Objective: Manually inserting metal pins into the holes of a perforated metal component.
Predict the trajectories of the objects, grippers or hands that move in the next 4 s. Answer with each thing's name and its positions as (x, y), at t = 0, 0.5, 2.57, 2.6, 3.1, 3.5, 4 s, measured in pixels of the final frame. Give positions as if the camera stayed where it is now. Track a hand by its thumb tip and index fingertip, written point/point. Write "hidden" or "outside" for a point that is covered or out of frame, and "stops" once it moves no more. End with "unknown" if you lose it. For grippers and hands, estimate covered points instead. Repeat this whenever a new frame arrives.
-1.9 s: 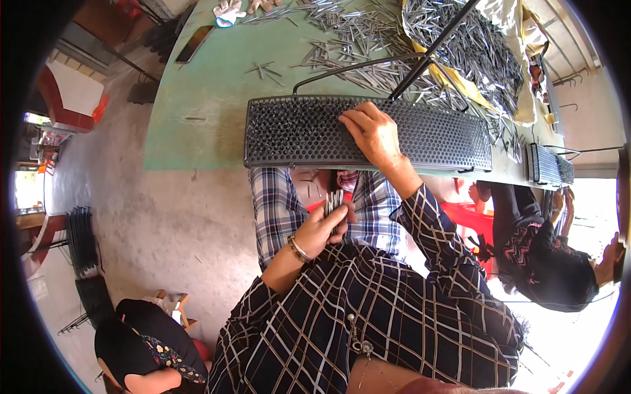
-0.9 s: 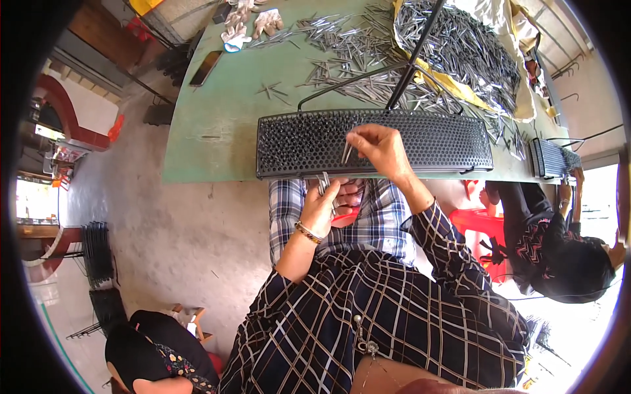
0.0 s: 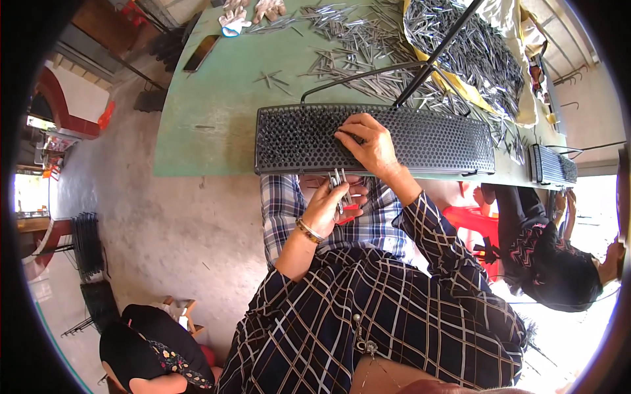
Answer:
right hand: (343, 136)/(344, 128) (347, 138)/(350, 130) (349, 134)/(349, 130) (347, 131)/(349, 126) (338, 133)/(337, 125) (336, 143)/(340, 133) (354, 122)/(355, 121)

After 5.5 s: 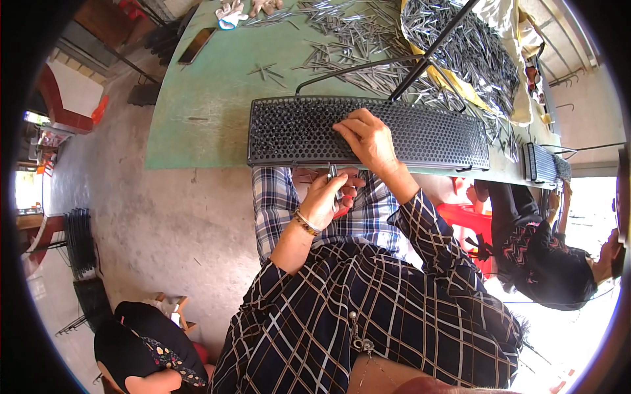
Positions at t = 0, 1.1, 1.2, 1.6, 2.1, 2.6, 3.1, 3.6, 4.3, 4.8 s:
right hand: (341, 130)/(342, 124) (337, 121)/(338, 117) (334, 121)/(335, 117) (327, 131)/(330, 126) (327, 160)/(330, 158) (341, 138)/(340, 136) (339, 125)/(339, 119) (332, 138)/(335, 131) (348, 137)/(350, 137) (349, 122)/(351, 119)

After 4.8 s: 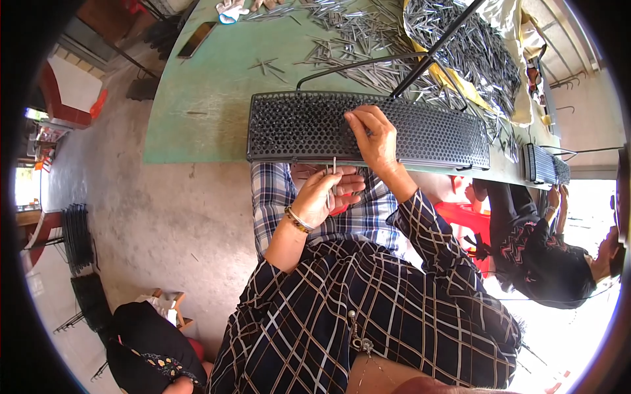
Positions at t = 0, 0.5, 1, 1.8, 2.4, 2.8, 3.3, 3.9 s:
bundle of metal pins: (332, 179) (332, 178) (322, 183) (319, 184) (323, 176) (329, 168) (327, 131) (328, 130)
left hand: (338, 172)/(354, 171) (336, 169)/(353, 167) (331, 167)/(347, 165) (320, 177)/(330, 167) (324, 171)/(321, 151) (331, 177)/(322, 153) (326, 184)/(324, 167) (323, 186)/(325, 172)
right hand: (350, 119)/(353, 115) (344, 133)/(345, 126) (330, 140)/(331, 140) (317, 134)/(319, 128) (324, 165)/(327, 166) (327, 156)/(329, 156) (328, 121)/(328, 117) (330, 120)/(329, 118)

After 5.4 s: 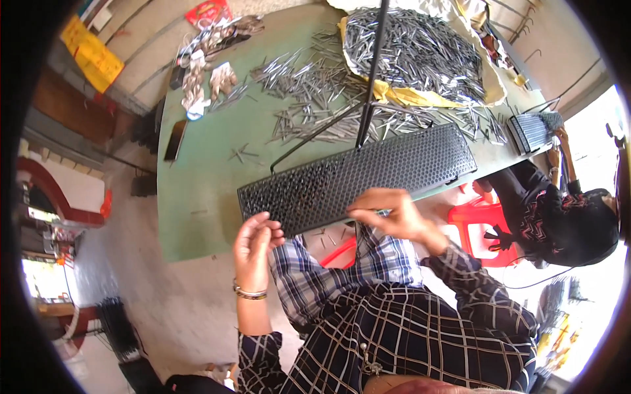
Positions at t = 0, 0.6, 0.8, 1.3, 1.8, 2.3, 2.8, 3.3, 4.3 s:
bundle of metal pins: hidden hidden hidden (400, 75) (408, 73) (394, 55) (407, 52) (393, 42) (394, 35)
left hand: (269, 228)/(269, 213) (444, 139)/(442, 124) (442, 141)/(441, 130) (439, 141)/(439, 134) (432, 68)/(422, 74) (385, 42)/(398, 51) (391, 34)/(396, 38) (406, 32)/(401, 34) (405, 28)/(401, 29)
right hand: (360, 211)/(357, 207) (415, 75)/(434, 80) (397, 71)/(420, 75) (397, 75)/(406, 75) (408, 67)/(418, 70) (395, 64)/(396, 61) (432, 46)/(415, 48) (414, 47)/(399, 42) (423, 43)/(403, 48)

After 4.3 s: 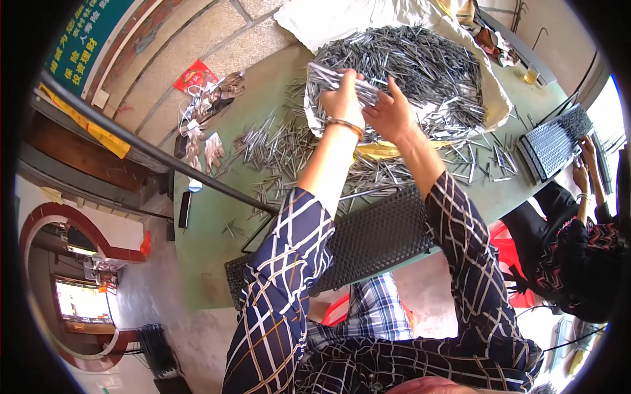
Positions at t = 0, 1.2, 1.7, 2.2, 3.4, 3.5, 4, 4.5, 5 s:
black perforated metal rack: (345, 246) (345, 246) (345, 246) (345, 246) (315, 246) (296, 264) stops
bundle of metal pins: (343, 84) (306, 286) (299, 302) (277, 305) (306, 305) (306, 304) stops
left hand: (350, 73)/(347, 75) (315, 285)/(312, 281) (294, 305)/(287, 301) (273, 297)/(278, 295) (310, 303)/(317, 287) (310, 302)/(318, 286) (313, 299)/(320, 284) (312, 293)/(319, 284) (313, 293)/(320, 295)
right hand: (384, 79)/(364, 92) (341, 281)/(323, 275) (311, 283)/(298, 288) (293, 293)/(288, 282) (427, 214)/(444, 200) (388, 232)/(398, 217) (300, 270)/(301, 265) (299, 237)/(300, 230) (296, 234)/(298, 226)

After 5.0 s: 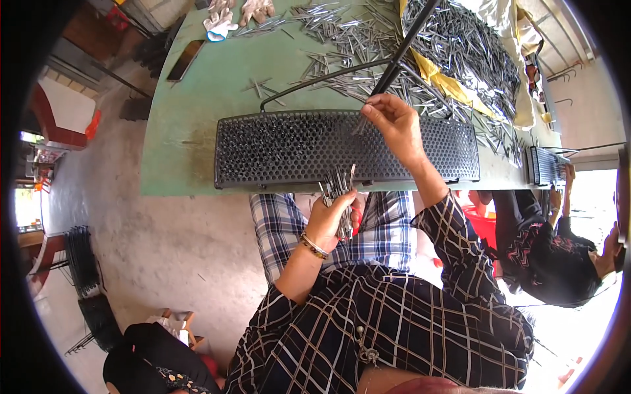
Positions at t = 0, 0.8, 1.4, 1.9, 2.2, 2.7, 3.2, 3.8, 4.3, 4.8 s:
left hand: (353, 191)/(357, 198) (353, 190)/(355, 197) (351, 187)/(353, 190) (349, 187)/(351, 185) (355, 186)/(359, 185) (352, 195)/(356, 186) (354, 192)/(358, 184) (350, 180)/(349, 181) (360, 191)/(362, 192) (353, 188)/(357, 192)
right hand: (366, 110)/(366, 104) (348, 117)/(348, 109) (349, 117)/(350, 109) (352, 134)/(352, 127) (363, 118)/(363, 111) (351, 116)/(353, 109) (363, 125)/(360, 125) (352, 152)/(350, 152) (363, 110)/(367, 103) (354, 113)/(358, 107)

